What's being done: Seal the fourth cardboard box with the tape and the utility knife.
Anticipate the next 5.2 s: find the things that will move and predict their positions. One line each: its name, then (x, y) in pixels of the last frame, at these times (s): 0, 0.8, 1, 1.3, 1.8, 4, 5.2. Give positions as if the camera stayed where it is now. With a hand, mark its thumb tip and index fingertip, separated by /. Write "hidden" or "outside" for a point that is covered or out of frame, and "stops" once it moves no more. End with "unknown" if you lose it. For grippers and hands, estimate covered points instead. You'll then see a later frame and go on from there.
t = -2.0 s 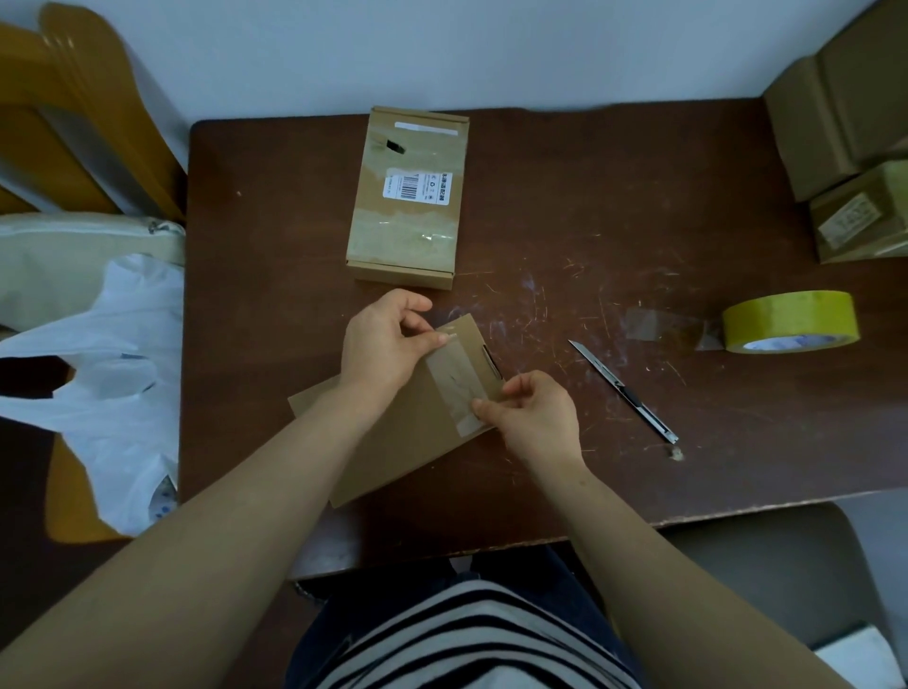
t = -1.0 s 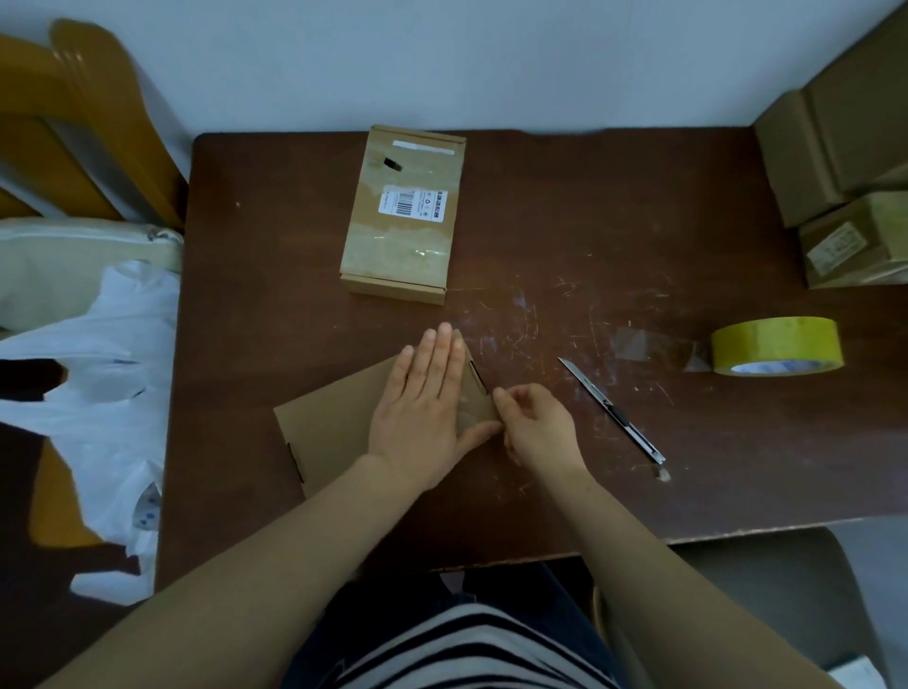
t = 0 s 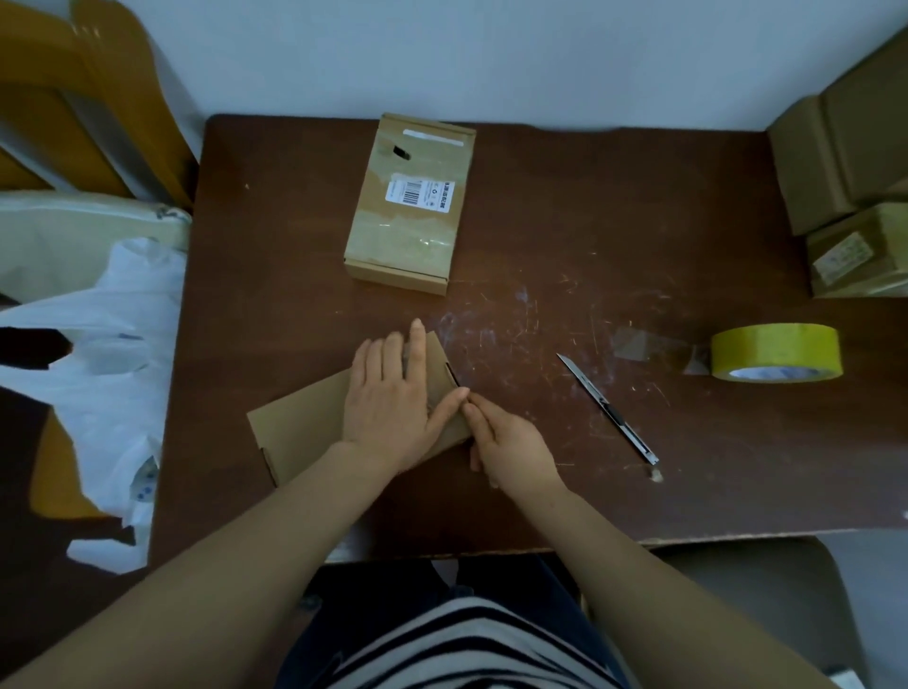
plain brown cardboard box with large shipping label: (357, 420) (355, 438) (353, 431) (352, 435) (360, 421) (465, 421) (469, 428)
yellowish roll of clear packing tape: (775, 352) (775, 352) (775, 352) (775, 352) (775, 352) (742, 366) (608, 507)
left hand: (460, 379)/(407, 323) (458, 467)/(435, 395) (441, 465)/(383, 332) (439, 469)/(425, 370) (451, 473)/(453, 385) (571, 415)/(504, 328) (524, 308)/(520, 309)
right hand: (467, 402)/(455, 390) (464, 407)/(451, 393) (462, 405)/(451, 391) (461, 401)/(450, 390) (473, 399)/(455, 411) (707, 354)/(700, 333) (600, 447)/(606, 401)

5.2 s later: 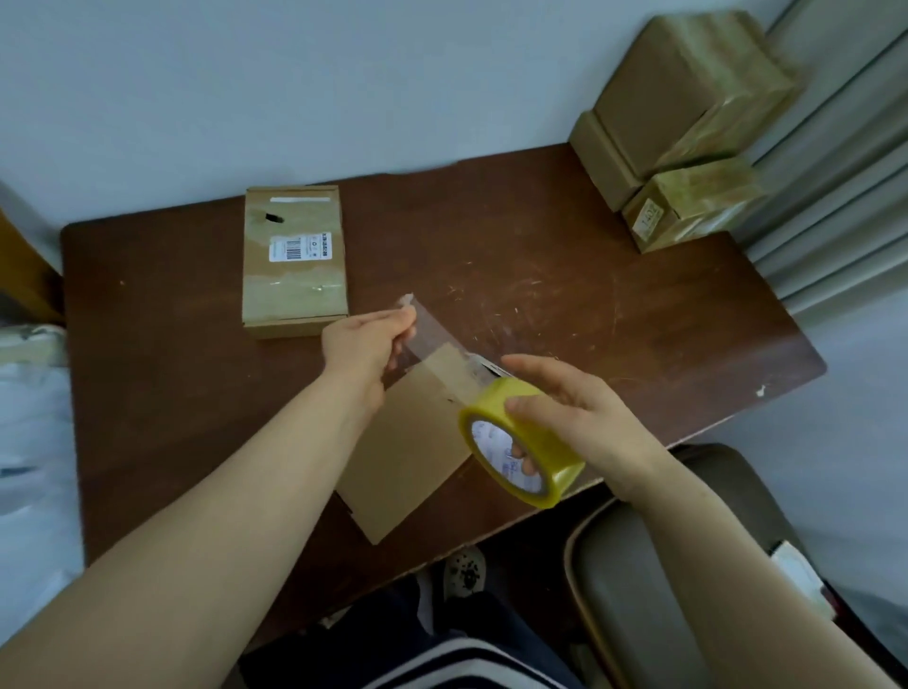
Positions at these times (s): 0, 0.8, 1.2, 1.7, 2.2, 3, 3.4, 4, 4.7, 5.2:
plain brown cardboard box with large shipping label: (404, 442) (404, 442) (414, 444) (408, 449) (407, 449) (411, 452) (369, 465) (372, 423) (368, 431) (375, 431)
yellowish roll of clear packing tape: (521, 443) hidden hidden (569, 477) (567, 473) (541, 459) (468, 387) (528, 446) (461, 396) (533, 503)
left hand: (417, 317)/(414, 319) (414, 339)/(408, 343) (412, 344)/(403, 353) (421, 359)/(361, 353) (440, 378)/(413, 353) (456, 496)/(420, 386) (424, 468)/(392, 362) (396, 420)/(356, 330) (441, 474)/(371, 372) (430, 474)/(375, 373)
right hand: (503, 401)/(497, 364) (499, 431)/(485, 431) (491, 437)/(485, 445) (485, 442)/(484, 446) (483, 444)/(488, 450) (503, 467)/(479, 403) (427, 369)/(420, 323) (494, 402)/(521, 434) (431, 363)/(446, 395) (480, 450)/(510, 473)

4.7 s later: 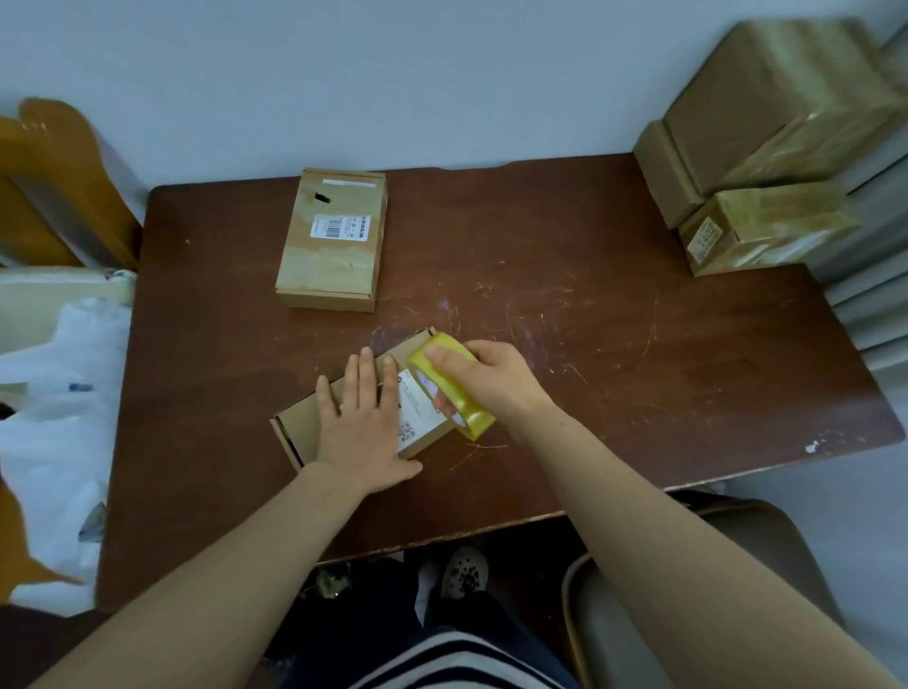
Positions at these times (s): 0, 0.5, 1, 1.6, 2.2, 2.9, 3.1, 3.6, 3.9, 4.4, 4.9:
plain brown cardboard box with large shipping label: (372, 409) (381, 409) (380, 405) (386, 407) (381, 437) (375, 424) (368, 441) (345, 432) (350, 430) (352, 417) (356, 395)
yellowish roll of clear packing tape: (453, 385) (516, 510) (500, 495) (509, 506) (501, 421) (480, 455) (467, 460) (433, 408) (480, 536) (475, 526) (461, 523)
left hand: (434, 464)/(381, 352) (424, 462)/(386, 354) (447, 449)/(439, 347) (425, 455)/(424, 358) (431, 407)/(428, 393) (415, 384)/(392, 320) (403, 404)/(385, 346) (412, 475)/(384, 344) (411, 468)/(393, 343) (414, 450)/(419, 371) (397, 430)/(413, 360)
right hand: (427, 348)/(440, 382) (472, 447)/(499, 475) (461, 442)/(477, 447) (458, 456)/(481, 487) (462, 382)/(463, 408) (447, 402)/(455, 444) (426, 413)/(441, 451) (409, 371)/(426, 403) (445, 462)/(466, 509) (429, 459)/(462, 482) (426, 479)/(436, 500)

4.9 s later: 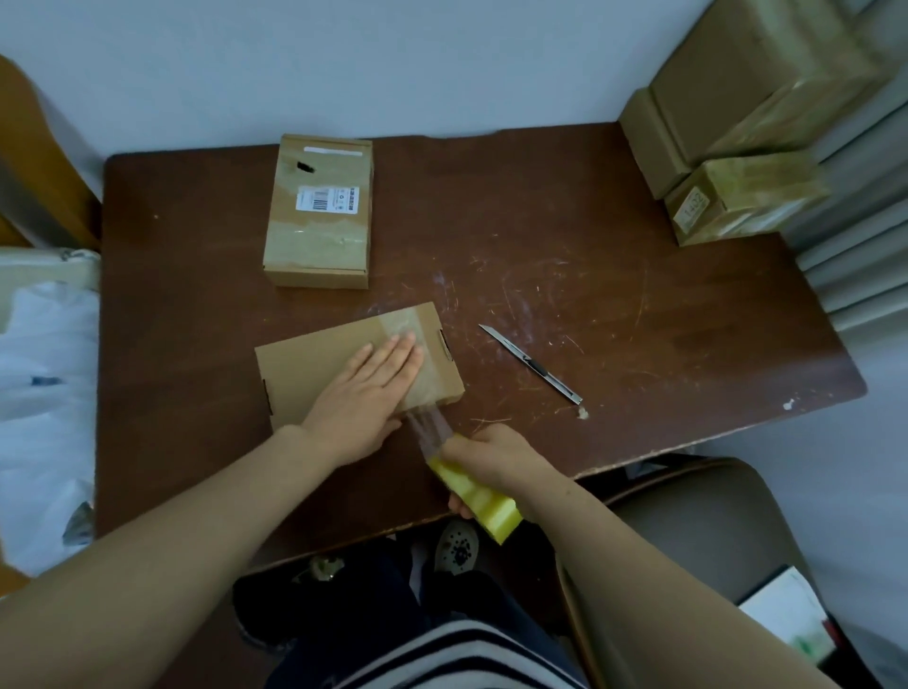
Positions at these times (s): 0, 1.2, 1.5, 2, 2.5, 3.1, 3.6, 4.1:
yellowish roll of clear packing tape: (475, 496) (431, 488) (436, 486) (446, 503) (440, 500) (434, 500) (438, 502) (429, 576)
silver and black utility knife: (533, 365) (539, 351) (438, 338) (421, 349) (498, 378) (533, 370) (557, 349) (557, 349)
left hand: (401, 408)/(417, 335) (421, 416)/(422, 437) (428, 405)/(428, 425) (431, 432)/(436, 445) (419, 432)/(426, 440) (412, 432)/(419, 438) (421, 430)/(426, 439) (424, 492)/(428, 502)
right hand: (438, 455)/(448, 476) (540, 374)/(544, 372) (413, 377)/(407, 356) (391, 371)/(374, 322) (434, 391)/(452, 399) (473, 386)/(499, 395) (445, 357)/(412, 341) (404, 417)/(379, 367)

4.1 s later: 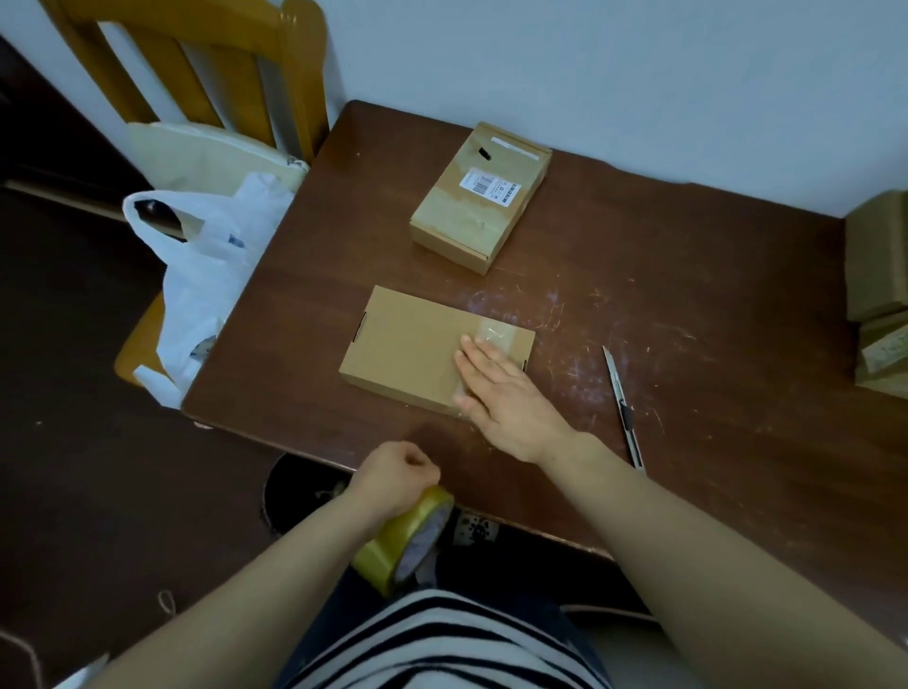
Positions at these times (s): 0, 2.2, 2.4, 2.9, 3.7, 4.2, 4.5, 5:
plain brown cardboard box with large shipping label: (436, 351) (473, 340) (482, 345) (478, 319) (622, 298) (735, 298) (795, 295) outside
yellowish roll of clear packing tape: (403, 540) (378, 336) (389, 333) (396, 325) (500, 293) (588, 307) (659, 311) (797, 345)
left hand: (438, 468)/(436, 478) (381, 261)/(392, 275) (398, 262)/(400, 280) (417, 253)/(423, 269) (537, 222)/(533, 234) (617, 234)/(610, 248) (699, 237)/(688, 250) (865, 268)/(851, 280)
right hand: (454, 395)/(457, 343) (538, 329)/(524, 321) (556, 318)/(555, 316) (436, 363)/(525, 310) (577, 341)/(654, 290) (821, 315)/(688, 298) (888, 315)/(760, 303) outside

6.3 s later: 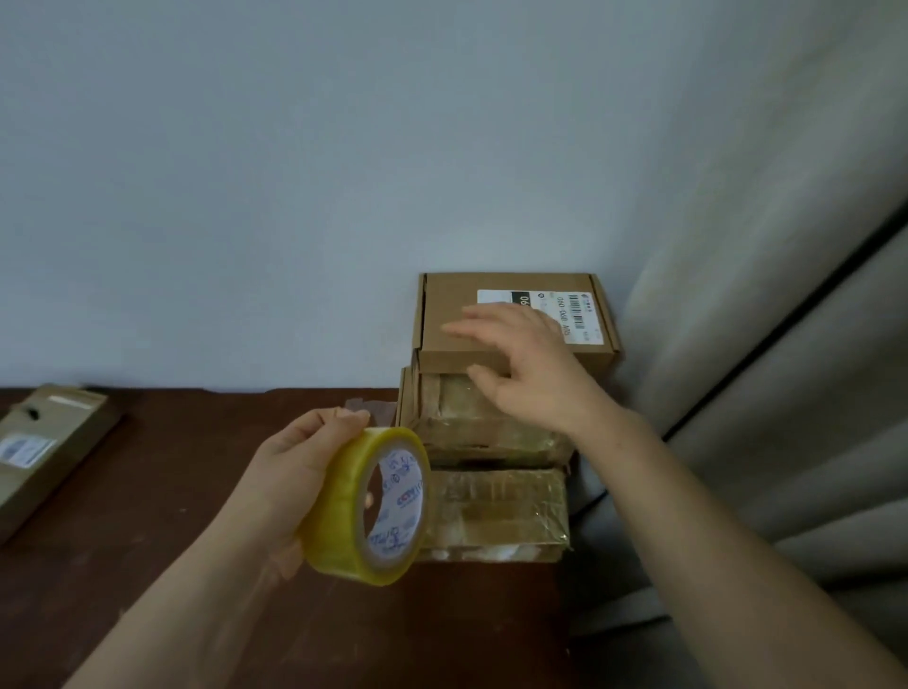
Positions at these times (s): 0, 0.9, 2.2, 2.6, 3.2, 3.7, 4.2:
tape-covered cardboard box with small barcode label: (43, 452) (43, 452) outside outside outside outside outside
yellowish roll of clear packing tape: (367, 504) outside outside outside outside stops
left hand: (370, 416)/(371, 424) outside outside outside outside outside outside
right hand: (472, 362)/(437, 319) (19, 497)/(17, 509) outside outside outside outside outside

